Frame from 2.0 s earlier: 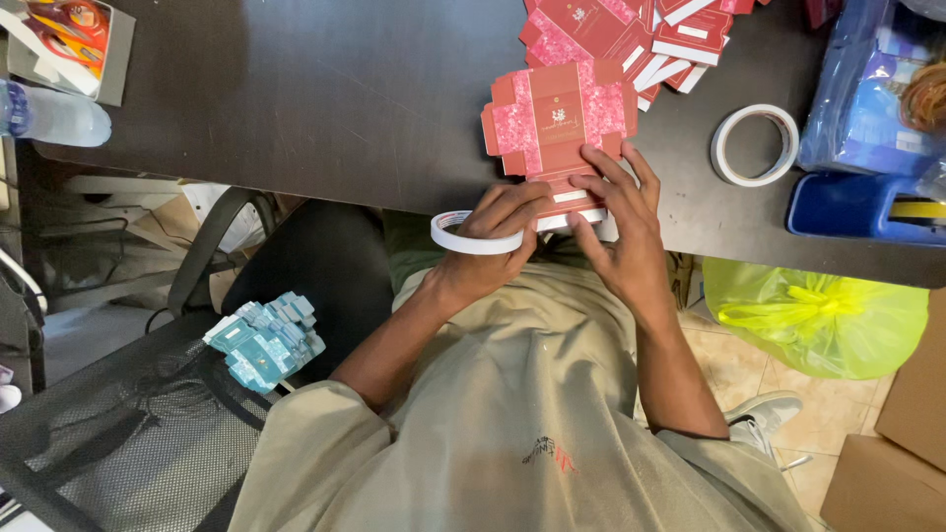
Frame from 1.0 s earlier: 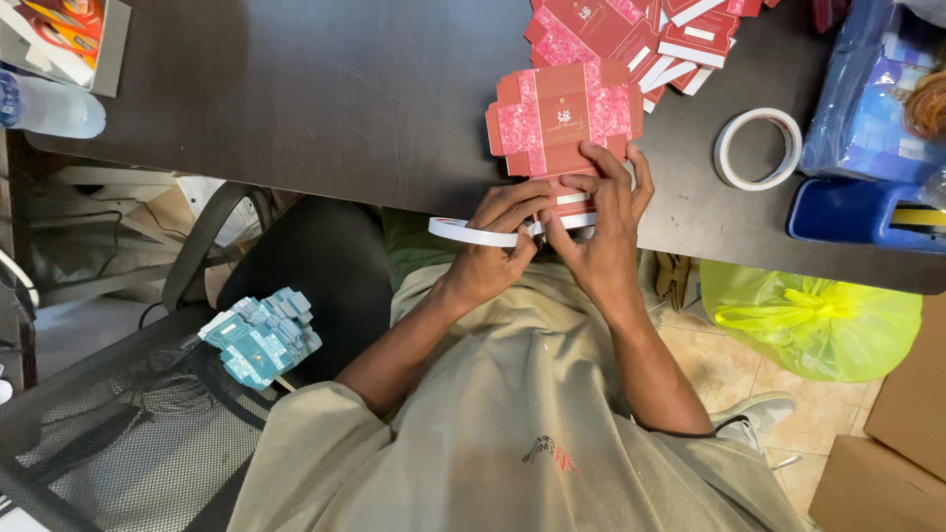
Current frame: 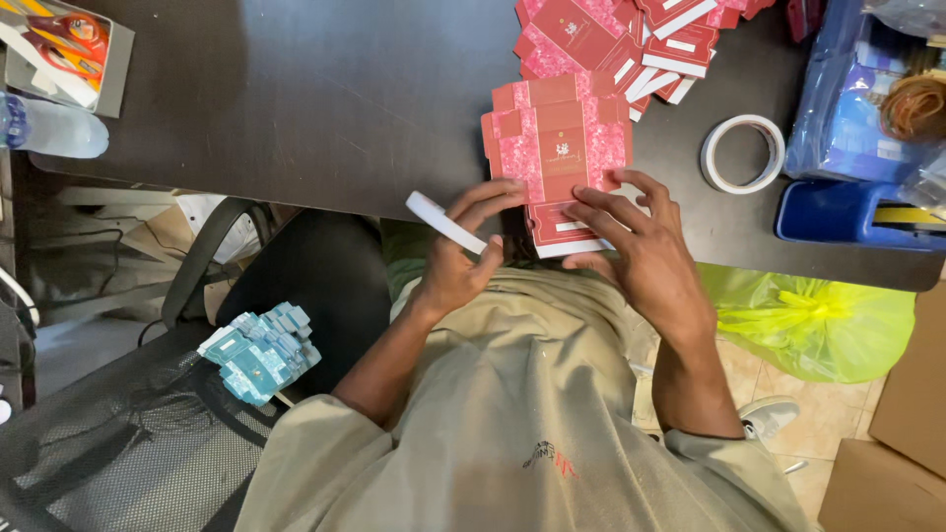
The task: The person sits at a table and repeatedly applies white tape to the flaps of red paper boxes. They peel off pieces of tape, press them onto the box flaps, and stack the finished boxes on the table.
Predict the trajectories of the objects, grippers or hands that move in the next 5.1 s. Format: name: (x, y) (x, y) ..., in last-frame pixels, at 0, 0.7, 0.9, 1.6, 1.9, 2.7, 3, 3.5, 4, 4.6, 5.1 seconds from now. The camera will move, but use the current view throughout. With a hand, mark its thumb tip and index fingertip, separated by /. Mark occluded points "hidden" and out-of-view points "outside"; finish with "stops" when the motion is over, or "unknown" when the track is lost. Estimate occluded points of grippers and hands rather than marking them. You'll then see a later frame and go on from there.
white tape roll: (446, 223) (462, 261) (475, 288) (504, 256) (507, 253) (507, 252) (461, 231) (458, 235) (461, 243) (436, 239) (430, 243)
flat red paper box: (562, 160) (612, 13) stops
flat red paper box: hidden (554, 142) (554, 142) (560, 143) (560, 141) (559, 142) (558, 142) (557, 143) (557, 146) (562, 151) (708, 76)
left hand: (502, 235)/(525, 198) (503, 282)/(531, 226) (534, 286)/(551, 240) (560, 226)/(557, 218) (557, 225)/(560, 219) (551, 222)/(560, 221) (529, 214)/(547, 207) (515, 216)/(546, 205) (514, 218)/(543, 204) (497, 227)/(515, 193) (466, 227)/(457, 217)
right hand: (565, 261)/(568, 207) (653, 154)/(663, 118) (550, 253)/(533, 250) (636, 202)/(623, 188) (616, 211)/(596, 197) (601, 203)/(595, 194) (603, 201)/(595, 195) (600, 202)/(593, 195) (532, 211)/(537, 186) (556, 239)/(556, 201) (800, 124)/(796, 113)

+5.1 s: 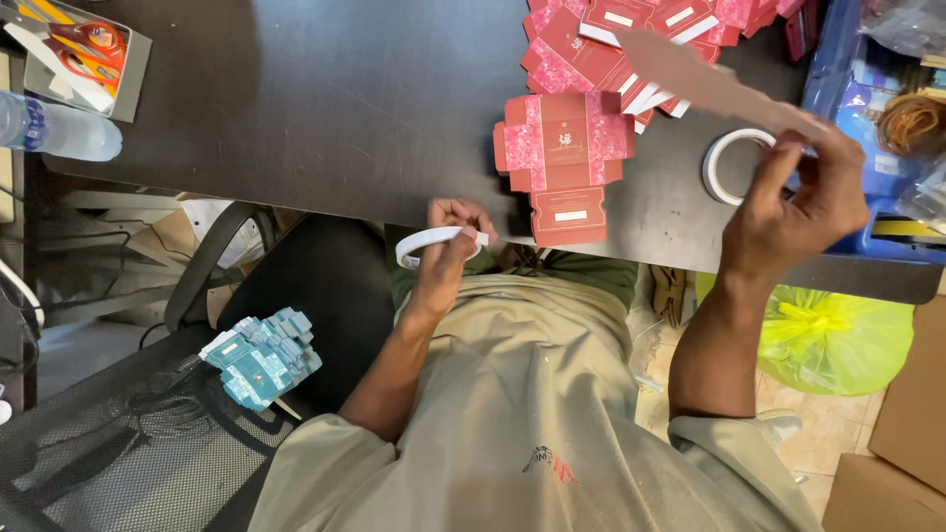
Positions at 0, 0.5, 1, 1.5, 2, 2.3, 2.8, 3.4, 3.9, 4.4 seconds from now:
white tape roll: (438, 247) (493, 260) (522, 248) (526, 249) (524, 248) (479, 238) (480, 242) (477, 248) (430, 245) (450, 272)
flat red paper box: (709, 86) (607, 39) stops
flat red paper box: (565, 160) (565, 160) (568, 155) (565, 154) (564, 155) (564, 155) (565, 155) (565, 159) (568, 163) (662, 125)
left hand: (473, 231)/(464, 221) (566, 260)/(551, 249) (580, 231)/(574, 224) (582, 231)/(575, 231) (582, 229)/(573, 230) (539, 222)/(555, 211) (536, 221)/(555, 208) (524, 229)/(548, 210) (487, 239)/(508, 214) (485, 276)/(489, 271)
right hand: (800, 132)/(796, 121) (570, 241)/(574, 227) (627, 207)/(611, 195) (617, 209)/(605, 198) (603, 216)/(602, 198) (605, 213)/(601, 196) (600, 213)/(603, 195) (540, 220)/(550, 192) (567, 252)/(565, 213) (766, 169)/(755, 165)

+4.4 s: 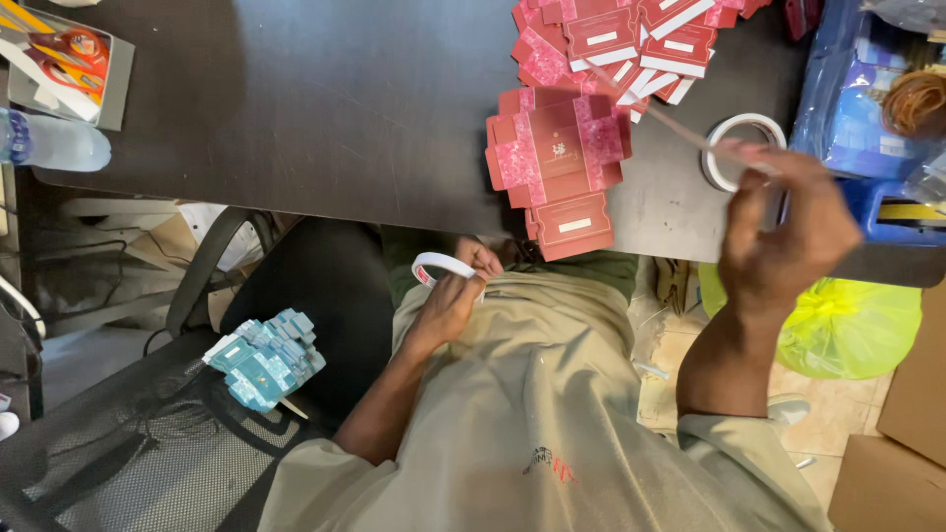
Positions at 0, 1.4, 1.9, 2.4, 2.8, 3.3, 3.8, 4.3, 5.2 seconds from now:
white tape roll: (446, 270) (532, 315) (521, 289) (526, 251) (510, 233) (522, 247) (522, 248) (460, 244) (458, 250)
flat red paper box: (658, 115) (604, 40) stops
flat red paper box: (560, 167) (560, 167) (560, 167) (557, 154) (550, 142) stops
left hand: (482, 273)/(486, 268) (605, 333)/(616, 305) (587, 272)/(589, 267) (589, 226)/(580, 220) (570, 213)/(565, 203) (577, 213)/(566, 216) (573, 211)/(564, 217) (521, 215)/(538, 197) (519, 214)/(535, 195)
right hand: (765, 159)/(754, 156) (564, 302)/(556, 281) (611, 285)/(619, 269) (604, 232)/(616, 207) (595, 225)/(604, 196) (592, 227)/(603, 194) (601, 217)/(601, 195) (595, 205)/(600, 194) (524, 205)/(534, 176)

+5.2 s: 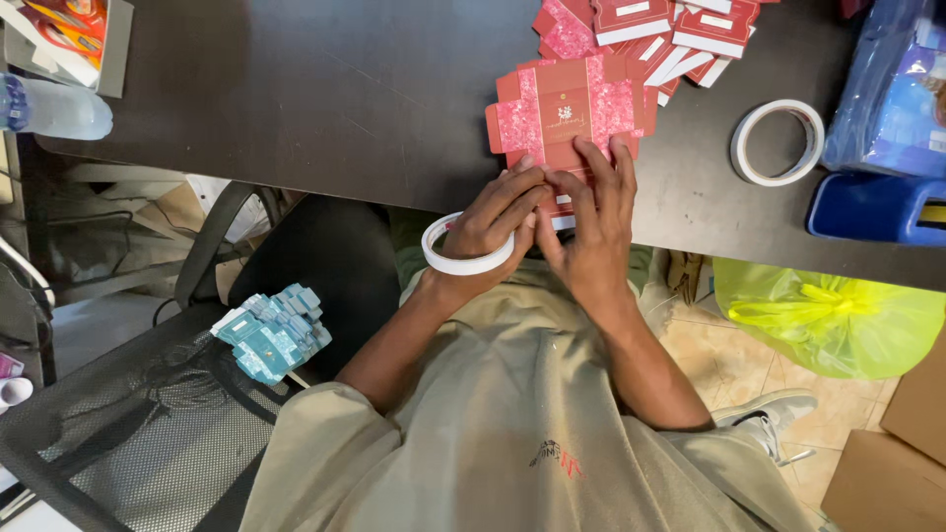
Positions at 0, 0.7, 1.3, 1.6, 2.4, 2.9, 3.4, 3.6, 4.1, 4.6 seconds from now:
white tape roll: (469, 244) (441, 240) (449, 274) (482, 298) (534, 254) (546, 254) (545, 255) (542, 252) (476, 248) (478, 254)
flat red paper box: (566, 133) (569, 149) outside hidden hidden hidden hidden hidden hidden hidden
left hand: (534, 209)/(552, 189) (501, 225)/(519, 193) (485, 258)/(483, 228) (543, 295)/(521, 269) (605, 224)/(588, 221) (608, 212)/(593, 230) (602, 211)/(590, 229) (618, 232)/(596, 221) (542, 224)/(561, 206) (543, 224)/(559, 203)
right hand: (540, 200)/(552, 169) (569, 248)/(574, 187) (698, 106)/(734, 57) (551, 267)/(525, 248) (638, 211)/(619, 186) (635, 212)/(621, 185) (635, 210)/(619, 188) (622, 203)/(618, 182) (622, 203)/(618, 184) (545, 218)/(556, 186)

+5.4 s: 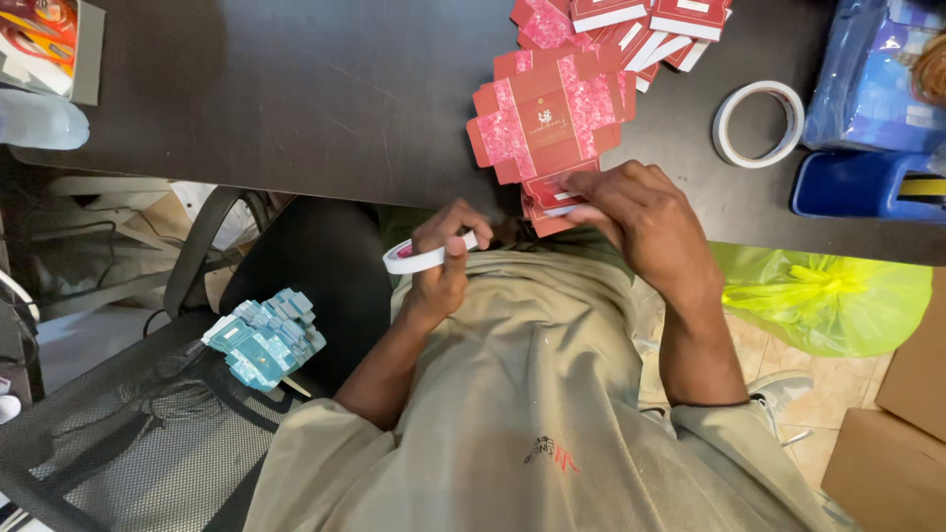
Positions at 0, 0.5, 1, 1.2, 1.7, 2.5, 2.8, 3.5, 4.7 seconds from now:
white tape roll: (426, 253) (425, 225) (481, 270) (493, 270) (504, 247) (501, 260) (511, 242) (521, 238) (463, 241)
flat red paper box: (547, 133) (739, 49) hidden hidden hidden hidden hidden hidden hidden
left hand: (450, 247)/(490, 235) (433, 215)/(440, 207) (565, 275)/(565, 265) (560, 260)/(570, 250) (572, 235)/(576, 221) (574, 243)/(574, 231) (577, 210)/(570, 200) (572, 202)/(568, 201) (520, 208)/(540, 186)
right hand: (555, 210)/(577, 206) (865, 111)/(868, 104) (563, 237)/(551, 223) (580, 244)/(592, 214) (585, 211)/(605, 181) (580, 241)/(587, 231) (645, 194)/(638, 167) (615, 196)/(604, 180) (599, 184)/(604, 179)

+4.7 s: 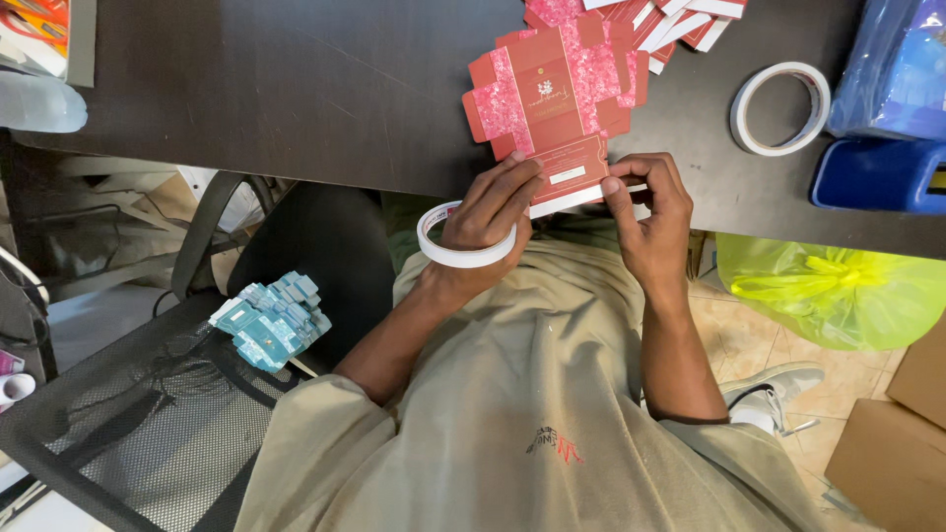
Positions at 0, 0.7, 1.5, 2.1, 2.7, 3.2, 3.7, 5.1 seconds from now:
white tape roll: (466, 233) (466, 232) (497, 224) (447, 234) (428, 234) (458, 221) (468, 210) (472, 222)
flat red paper box: (548, 109) (546, 112) (550, 115) (553, 123) (684, 69) hidden hidden hidden
flat red paper box: hidden hidden hidden hidden (548, 126) (557, 117) (567, 108) (564, 108)
left hand: (526, 199)/(547, 177) (526, 201)/(546, 180) (532, 245)/(552, 178) (502, 220)/(528, 197) (484, 219)/(504, 201) (550, 225)/(522, 176) (548, 215)/(530, 174) (533, 197)/(533, 186)
right hand: (610, 175)/(616, 168) (544, 192)/(548, 160) (550, 182)/(546, 157) (561, 219)/(568, 169) (801, 108)/(803, 133) (584, 219)/(616, 146) (590, 204)/(607, 163) (593, 199)/(620, 159)

